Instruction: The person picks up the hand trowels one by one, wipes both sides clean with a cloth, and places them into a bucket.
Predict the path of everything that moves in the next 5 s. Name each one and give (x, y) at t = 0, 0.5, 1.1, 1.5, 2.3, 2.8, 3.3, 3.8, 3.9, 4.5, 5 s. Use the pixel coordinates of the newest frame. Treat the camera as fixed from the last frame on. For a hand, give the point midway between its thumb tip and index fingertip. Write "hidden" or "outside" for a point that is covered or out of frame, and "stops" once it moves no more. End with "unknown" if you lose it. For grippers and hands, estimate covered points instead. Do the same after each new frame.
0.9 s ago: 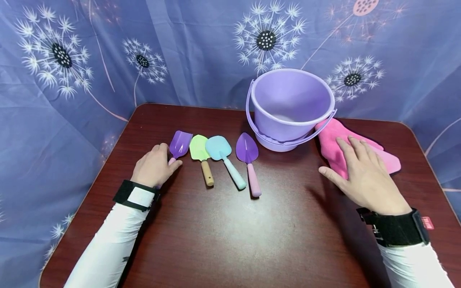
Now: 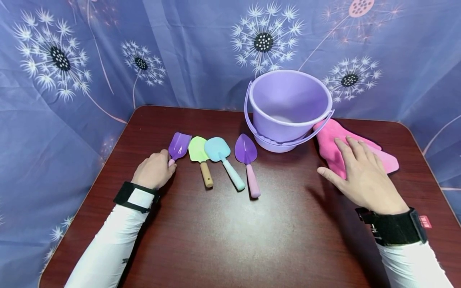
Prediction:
purple square-bladed trowel with pink handle: (176, 154) (173, 152) (172, 143) (177, 139) (193, 138) (198, 137) (204, 135) (216, 137) (220, 137) (238, 147) (239, 158)
pink cleaning cloth: (345, 146) (345, 146) (345, 146) (345, 146) (347, 149) (349, 156) (350, 157) (350, 152) (348, 151) (305, 154) (284, 150)
left hand: (173, 163) (169, 160) (169, 150) (172, 147) (185, 147) (189, 147) (195, 146) (208, 144) (211, 143) (226, 150) (232, 156)
right hand: (331, 155) (330, 154) (331, 153) (334, 149) (335, 143) (339, 145) (352, 142) (358, 136) (354, 134) (296, 136) (254, 149)

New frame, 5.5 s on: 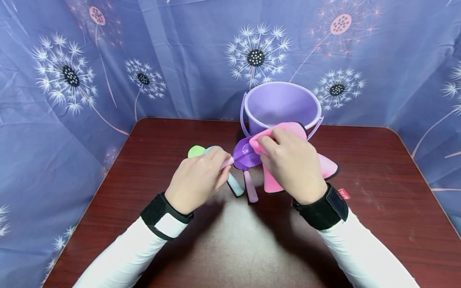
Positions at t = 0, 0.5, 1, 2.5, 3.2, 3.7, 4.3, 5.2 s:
pink cleaning cloth: (288, 153) (291, 150) (274, 149) (277, 159) (280, 156) (297, 153) (275, 152) (299, 155)
right hand: (262, 146) (270, 140) (251, 157) (259, 163) (262, 146) (276, 138) (256, 156) (281, 153)

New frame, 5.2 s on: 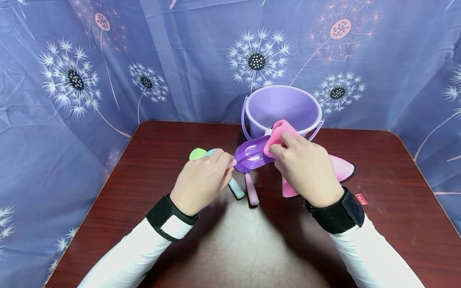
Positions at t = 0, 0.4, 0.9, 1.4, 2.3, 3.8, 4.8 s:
pink cleaning cloth: (299, 158) (295, 160) (280, 162) (294, 155) (298, 155) (254, 177) (255, 178)
right hand: (281, 155) (275, 159) (261, 158) (272, 144) (300, 129) (259, 137) (257, 151)

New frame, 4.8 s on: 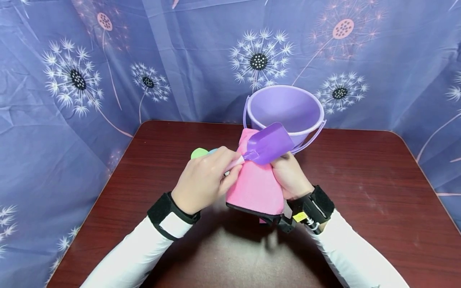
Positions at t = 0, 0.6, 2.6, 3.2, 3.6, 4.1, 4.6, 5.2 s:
purple square-bladed trowel with pink handle: (249, 154) (238, 150) (245, 152) (235, 147) (237, 149) (240, 156) (240, 148) (234, 153)
pink cleaning cloth: (257, 178) (275, 177) (256, 182) (276, 177) (280, 165) (278, 160) (264, 181) (289, 168)
left hand: (241, 162) (229, 158) (238, 160) (226, 154) (228, 156) (233, 163) (232, 156) (225, 161)
right hand: (259, 151) (275, 143) (255, 150) (274, 143) (291, 133) (282, 124) (259, 150) (283, 142)

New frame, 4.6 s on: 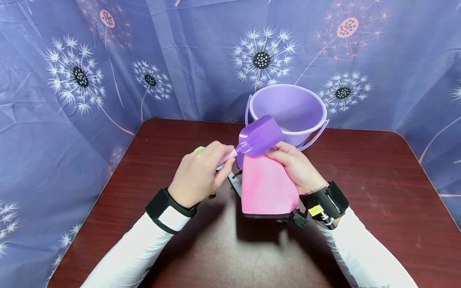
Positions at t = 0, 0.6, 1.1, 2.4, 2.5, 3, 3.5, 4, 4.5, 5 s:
purple square-bladed trowel with pink handle: (242, 147) (236, 151) (245, 164) (244, 164) (244, 164) (243, 164) (238, 154) (239, 122) (258, 92) (278, 99)
pink cleaning cloth: (266, 181) (291, 168) (281, 163) (280, 164) (282, 164) (299, 170) (303, 174) (313, 178) (316, 184) (309, 190)
left hand: (235, 155) (227, 160) (238, 169) (237, 168) (236, 169) (235, 169) (228, 161) (226, 129) (251, 95) (274, 98)
right hand: (261, 149) (286, 141) (259, 155) (261, 165) (265, 166) (281, 163) (297, 153) (321, 156) (320, 162) (311, 167)

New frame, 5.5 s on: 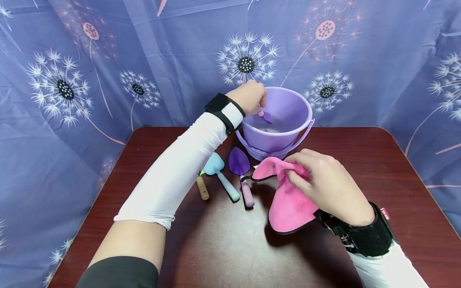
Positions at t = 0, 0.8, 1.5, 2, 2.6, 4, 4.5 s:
purple square-bladed trowel with pink handle: (264, 116) (256, 119) (249, 121) stops
pink cleaning cloth: (292, 195) (289, 197) (290, 195) (293, 189) (297, 183) stops
green trowel with wooden handle: (200, 180) (200, 180) (200, 180) (200, 180) (200, 180) (188, 171) (181, 165)
left hand: (264, 109) (257, 121) (260, 102) (249, 95) (205, 151) (192, 180) (183, 172)
right hand: (290, 170) (285, 172) (287, 171) (295, 166) (303, 164) (298, 164) (298, 164)

